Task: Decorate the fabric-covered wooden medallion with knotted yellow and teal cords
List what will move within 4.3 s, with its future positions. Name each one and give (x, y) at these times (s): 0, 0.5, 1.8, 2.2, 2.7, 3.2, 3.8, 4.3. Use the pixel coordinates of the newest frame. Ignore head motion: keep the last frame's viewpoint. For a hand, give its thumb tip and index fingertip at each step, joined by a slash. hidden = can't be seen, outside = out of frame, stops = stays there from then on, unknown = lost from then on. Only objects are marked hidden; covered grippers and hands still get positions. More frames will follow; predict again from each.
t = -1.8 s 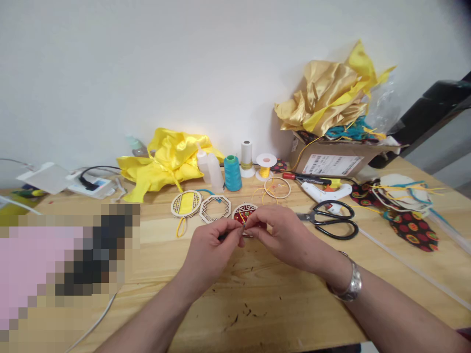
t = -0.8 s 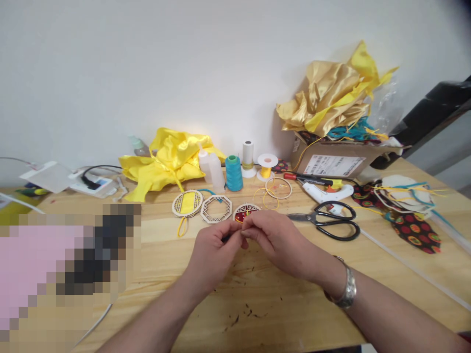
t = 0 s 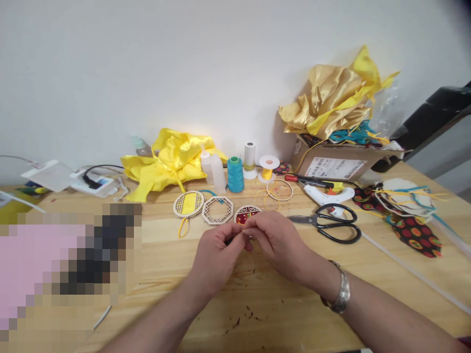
left hand: (246, 235)/(252, 244) (246, 225)/(247, 236) (241, 219)/(241, 228) (239, 219)/(241, 231) (241, 218)/(243, 230) (241, 220)/(242, 227) (250, 231)/(252, 245) (249, 228)/(251, 242)
right hand: (249, 229)/(251, 244) (264, 210)/(263, 222) (250, 245)/(261, 256) (251, 251)/(257, 262) (256, 257)/(258, 267) (245, 251)/(270, 264) (250, 224)/(251, 229) (248, 221)/(251, 226)

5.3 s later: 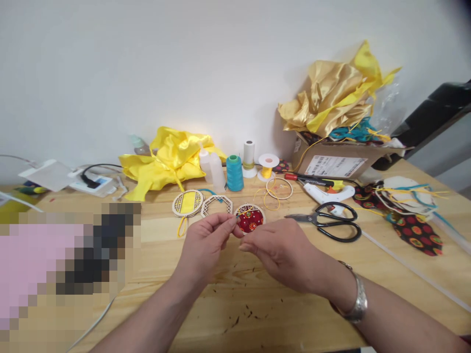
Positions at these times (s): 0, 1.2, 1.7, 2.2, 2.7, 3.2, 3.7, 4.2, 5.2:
yellow and teal cord bundle: (239, 220) (243, 221) (240, 219) (243, 222) (257, 236) (246, 228) (252, 230) (239, 218) (236, 215)
left hand: (239, 218)/(240, 228) (241, 221)/(244, 230) (239, 218)/(241, 227) (240, 221)/(243, 227) (255, 243)/(255, 258) (247, 226)/(249, 237) (249, 231)/(252, 239) (237, 215)/(238, 226) (234, 212)/(236, 217)
right hand: (245, 246)/(251, 254) (252, 217)/(255, 237) (247, 224)/(245, 231) (249, 223)/(246, 227) (254, 221)/(255, 228) (252, 234)/(250, 238) (250, 226)/(251, 232) (243, 228)/(240, 234) (242, 237)/(242, 246)

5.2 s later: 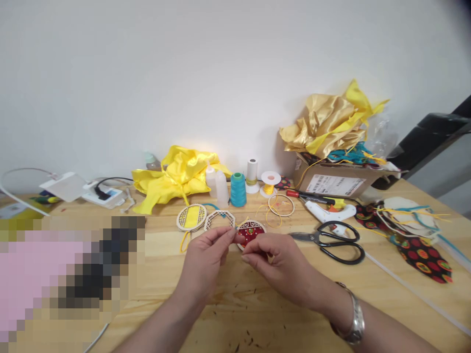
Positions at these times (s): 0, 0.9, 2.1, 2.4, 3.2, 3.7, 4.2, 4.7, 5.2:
yellow and teal cord bundle: (240, 231) (257, 261) (250, 241) (250, 241) (242, 233) (241, 232) (243, 233) (245, 235) (248, 238)
left hand: (238, 229)/(240, 233) (257, 266)/(256, 279) (250, 242)/(250, 240) (250, 242)/(251, 240) (243, 232)/(242, 240) (242, 232)/(241, 239) (240, 232)/(241, 239) (246, 236)/(246, 245) (251, 240)/(250, 249)
right hand: (246, 255)/(245, 264) (256, 250)/(258, 258) (249, 249)/(249, 253) (248, 248)/(247, 255) unknown

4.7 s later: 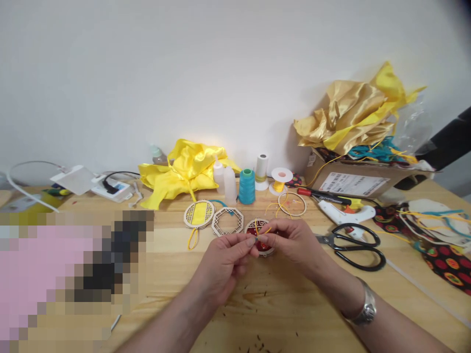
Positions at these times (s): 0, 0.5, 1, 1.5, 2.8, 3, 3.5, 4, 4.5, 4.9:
yellow and teal cord bundle: (257, 236) (259, 239) (258, 240) (258, 246) (254, 237) (255, 238) (255, 236) (256, 237) (256, 240) (257, 241)
left hand: (258, 238)/(257, 247) (263, 242)/(262, 252) (258, 242)/(260, 250) (265, 248)/(266, 258) (253, 240)/(251, 244) (255, 242)/(252, 246) (255, 238)/(253, 246) (256, 240)/(256, 249) (256, 242)/(258, 253) (255, 247)/(260, 256)
right hand: (258, 238)/(259, 241) (261, 237)/(262, 243) (257, 237)/(260, 242) (262, 246)/(259, 251) (275, 237)/(260, 242) (270, 246)/(256, 250) (264, 231)/(264, 237) (267, 237)/(266, 248) (266, 242)/(267, 249) (271, 245)/(272, 251)

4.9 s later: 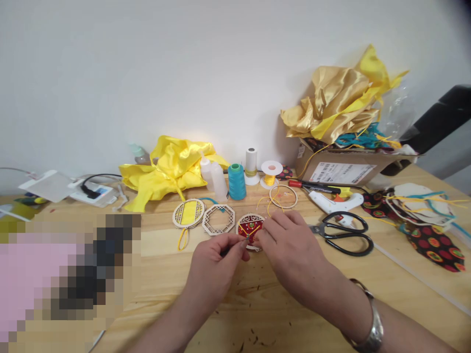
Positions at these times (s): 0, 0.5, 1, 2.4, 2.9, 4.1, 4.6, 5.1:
left hand: (245, 243)/(250, 252) (245, 244)/(250, 255) (247, 244)/(251, 255) (246, 243)/(248, 255) (245, 242)/(247, 254) (245, 234)/(248, 247) (241, 234)/(245, 242) (242, 232)/(243, 243)
right hand: (262, 240)/(263, 246) (257, 244)/(261, 251) (253, 245)/(259, 249) (256, 239)/(256, 252) (256, 229)/(259, 244) (259, 232)/(253, 248) (248, 246)/(249, 266) (248, 243)/(249, 253)

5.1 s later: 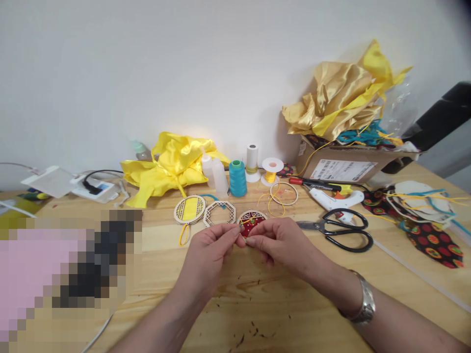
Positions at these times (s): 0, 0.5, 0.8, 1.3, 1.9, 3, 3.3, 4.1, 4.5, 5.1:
yellow and teal cord bundle: (242, 227) (242, 225) (244, 227) (247, 231) (247, 229) (252, 231) (252, 230) (241, 232) (242, 238) (245, 241)
left hand: (242, 227)/(244, 238) (243, 227)/(242, 232) (245, 234)/(246, 236) (249, 234)/(247, 238) (246, 231)/(246, 236) (255, 239)/(262, 239) (235, 227)/(234, 215) (247, 234)/(248, 238) (246, 232)/(246, 234) (251, 235)/(249, 251)
right hand: (248, 239)/(249, 248) (251, 250)/(248, 259) (244, 261)/(246, 274) (247, 265)/(250, 276) (249, 239)/(260, 255) (253, 230)/(253, 238) (256, 222)/(257, 229) (256, 238)/(246, 244) (250, 250)/(248, 255) (244, 236)/(245, 249)

